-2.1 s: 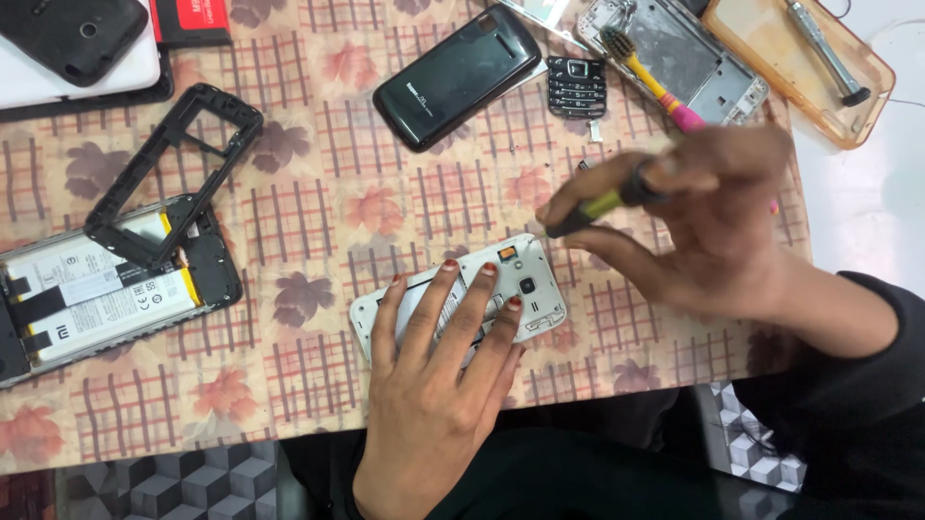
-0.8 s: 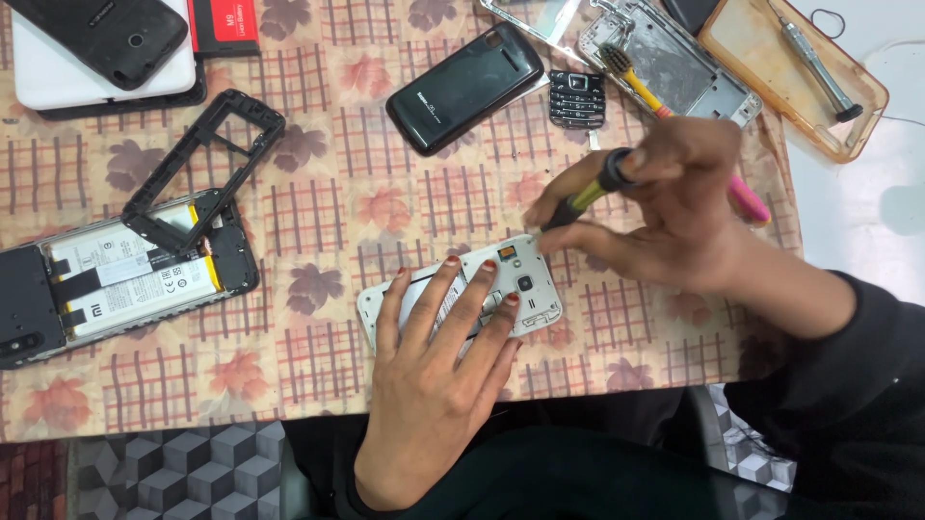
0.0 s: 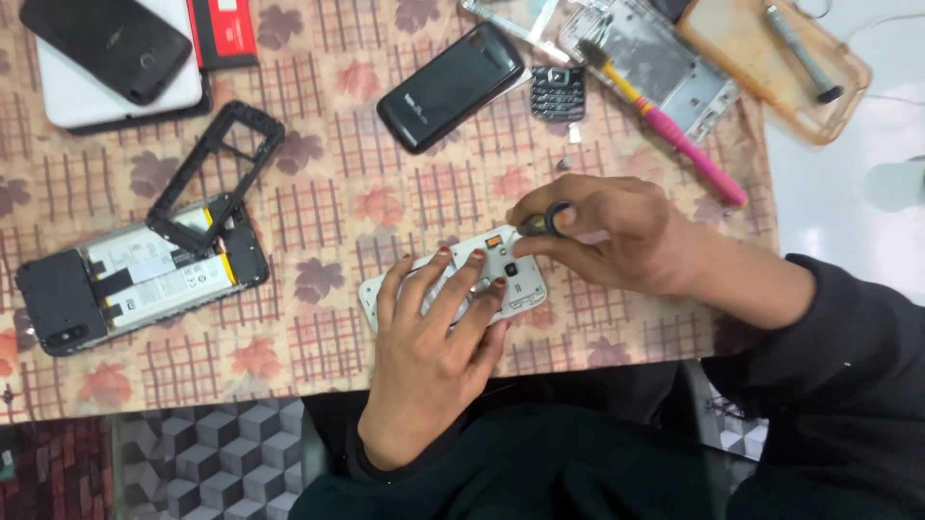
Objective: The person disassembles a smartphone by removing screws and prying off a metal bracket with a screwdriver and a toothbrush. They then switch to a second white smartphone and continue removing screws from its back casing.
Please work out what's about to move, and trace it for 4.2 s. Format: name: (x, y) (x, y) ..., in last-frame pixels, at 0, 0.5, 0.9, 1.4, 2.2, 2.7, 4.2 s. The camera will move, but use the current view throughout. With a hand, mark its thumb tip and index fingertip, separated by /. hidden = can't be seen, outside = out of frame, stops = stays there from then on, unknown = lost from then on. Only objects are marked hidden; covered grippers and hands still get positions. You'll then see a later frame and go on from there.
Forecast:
black and yellow screwdriver: (539, 224) (584, 155) (570, 177) (553, 186) (608, 123) (619, 184) (582, 227)
white smartphone with open back: (454, 286) (465, 275) (464, 279) (464, 282) (470, 275) stops
left hand: (503, 323)/(495, 291) (514, 311)/(502, 280) (513, 314)/(497, 280) (515, 310)/(493, 279) (521, 311)/(500, 272) (520, 313)/(492, 262) (520, 317)/(497, 261)
right hand: (534, 250)/(574, 213) (564, 177)/(638, 104) (540, 207)/(606, 143) (536, 210)/(586, 158) (584, 145)/(649, 97) (578, 203)/(672, 129) (559, 244)/(624, 194)

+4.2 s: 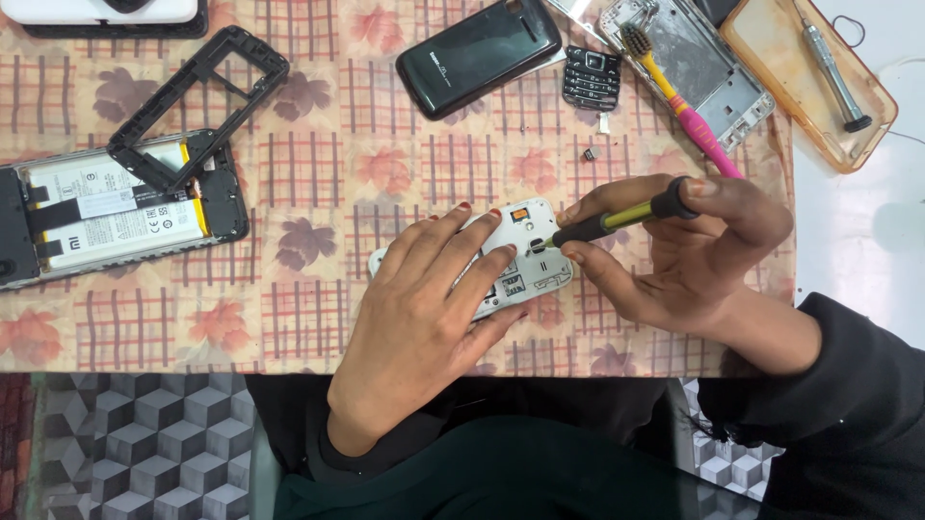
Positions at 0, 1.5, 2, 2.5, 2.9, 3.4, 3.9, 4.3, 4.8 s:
black and yellow screwdriver: (611, 220) (614, 226) (609, 230) (585, 214) (593, 257) (609, 166) (625, 122) (630, 117) (658, 192)
left hand: (519, 317)/(502, 252) (521, 307)/(517, 258) (520, 311)/(508, 251) (517, 311)/(506, 251) (518, 312)/(504, 250) (519, 310)/(503, 253) (517, 310)/(502, 252) (516, 310)/(501, 253) (500, 300)/(495, 254)
right hand: (575, 240)/(676, 181) (575, 246)/(685, 194) (569, 248)/(686, 197) (567, 241)/(637, 175) (558, 286)/(580, 239) (590, 187)/(709, 91) (607, 133)/(713, 99) (604, 128)/(711, 99) (633, 213)/(739, 158)

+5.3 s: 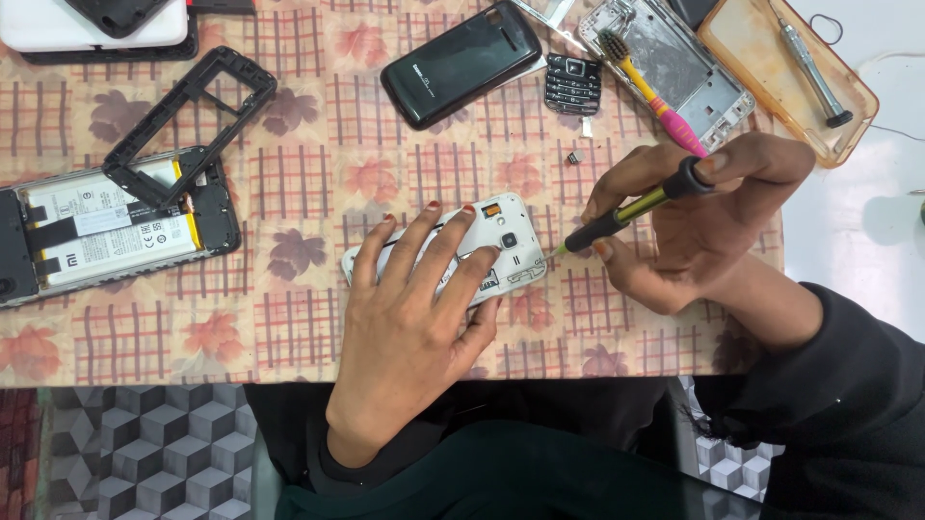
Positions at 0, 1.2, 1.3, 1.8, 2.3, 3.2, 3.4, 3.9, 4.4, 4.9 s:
black and yellow screwdriver: (627, 212) (613, 219) (596, 221) (586, 247) (598, 250) (587, 227) (588, 237) (586, 226) (589, 233) (598, 234)
left hand: (489, 301)/(485, 256) (498, 316)/(515, 256) stops
right hand: (611, 229)/(691, 173) (605, 243)/(671, 185) (593, 247)/(653, 186) (569, 279)/(632, 235) (574, 286)/(624, 246) (569, 257)/(645, 186) (565, 262)/(639, 201) (558, 265)/(646, 181) (580, 259)/(620, 197) (597, 251)/(649, 205)

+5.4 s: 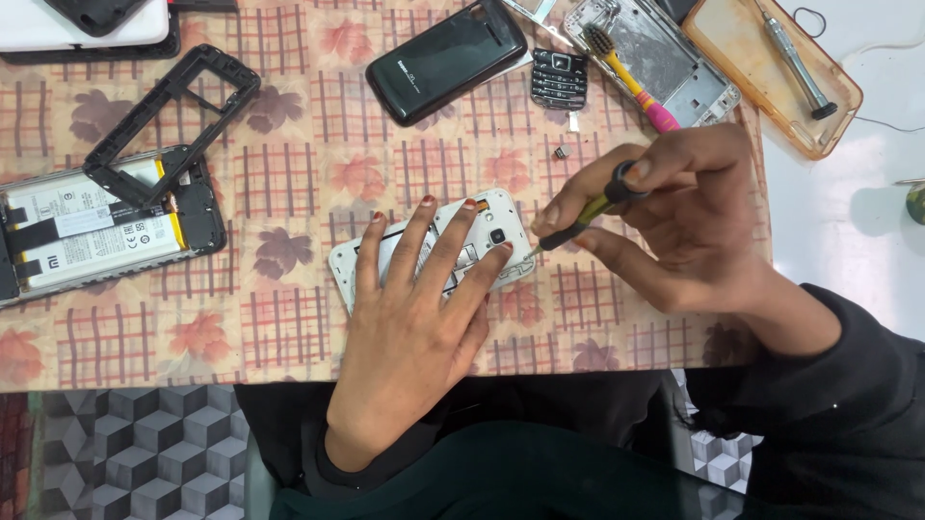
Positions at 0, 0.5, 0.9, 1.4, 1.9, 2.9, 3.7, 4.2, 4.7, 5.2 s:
black and yellow screwdriver: (587, 214) (580, 205) (584, 208) (581, 206) (582, 212) (609, 139) (603, 167) (596, 171) stops
left hand: (490, 310)/(502, 251) (489, 310)/(504, 251) (487, 310)/(501, 252) (488, 310)/(502, 250) (486, 310)/(500, 252) (488, 306)/(502, 250) (489, 321)/(508, 283) stops
right hand: (580, 238)/(630, 178) (566, 242)/(618, 174) (567, 242)/(622, 180) (580, 238)/(633, 175) (568, 253)/(636, 180) (594, 161)/(668, 107) (580, 186)/(670, 130) (570, 197)/(652, 134) (569, 201)/(656, 133) (584, 190)/(643, 131)

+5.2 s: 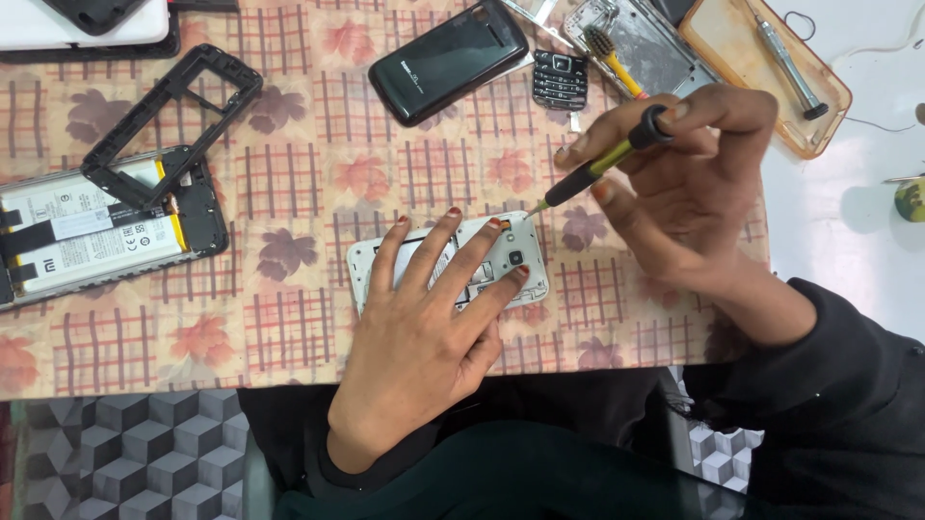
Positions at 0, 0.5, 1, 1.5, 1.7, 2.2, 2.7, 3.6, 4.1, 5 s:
black and yellow screwdriver: (597, 166) (601, 172) (601, 176) (591, 177) (594, 170) (591, 173) (602, 161) (605, 164) (550, 177) (575, 141)
left hand: (497, 324)/(515, 282) (495, 325)/(513, 281) (495, 324)/(513, 279) (497, 325)/(513, 281) (495, 325)/(512, 281) (496, 323)/(514, 281) (496, 324)/(514, 282) (496, 323)/(513, 281) (496, 323)/(517, 278) (491, 308)/(497, 267)
right hand: (590, 189)/(651, 129) (585, 204)/(661, 143) (587, 195)/(663, 142) (576, 215)/(653, 145) (576, 215)/(647, 135) (570, 211)/(637, 134) (567, 197)/(641, 113) (581, 192)/(651, 124) (536, 232)/(528, 208) (581, 198)/(562, 171)

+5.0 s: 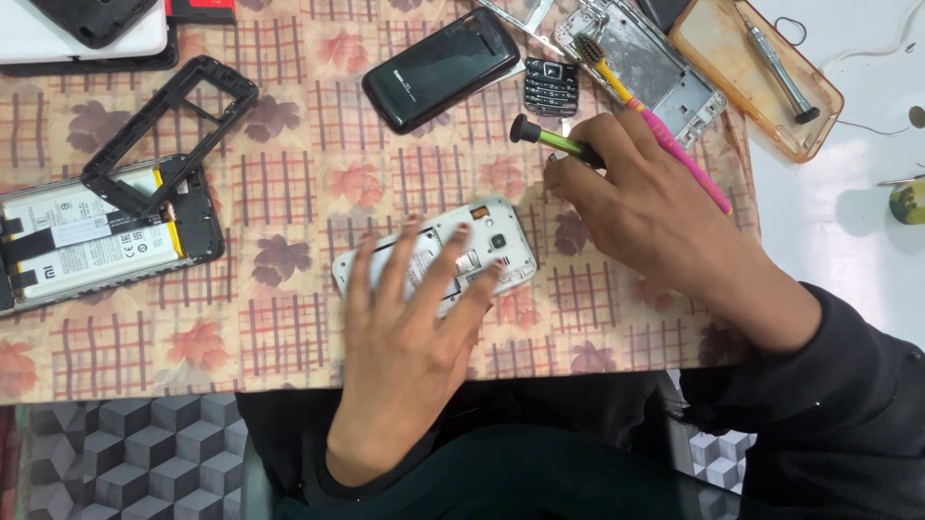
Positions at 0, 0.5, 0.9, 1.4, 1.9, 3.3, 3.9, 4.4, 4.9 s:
black and yellow screwdriver: (567, 146) (592, 148) (607, 178) (574, 233) (569, 253) (570, 237) (572, 246) (569, 253) (571, 239)
white smartphone with open back: (434, 263) (407, 224) (444, 228) stops
left hand: (485, 312)/(491, 272) (447, 274)/(397, 240) (491, 331)/(477, 286) stops
right hand: (574, 203)/(555, 176) (609, 156)/(569, 150) (573, 214)/(634, 127) (549, 266)/(621, 189) (564, 290)/(610, 233) (568, 278)/(608, 207) (559, 284)/(618, 214) (554, 288)/(618, 220) (576, 264)/(614, 208)

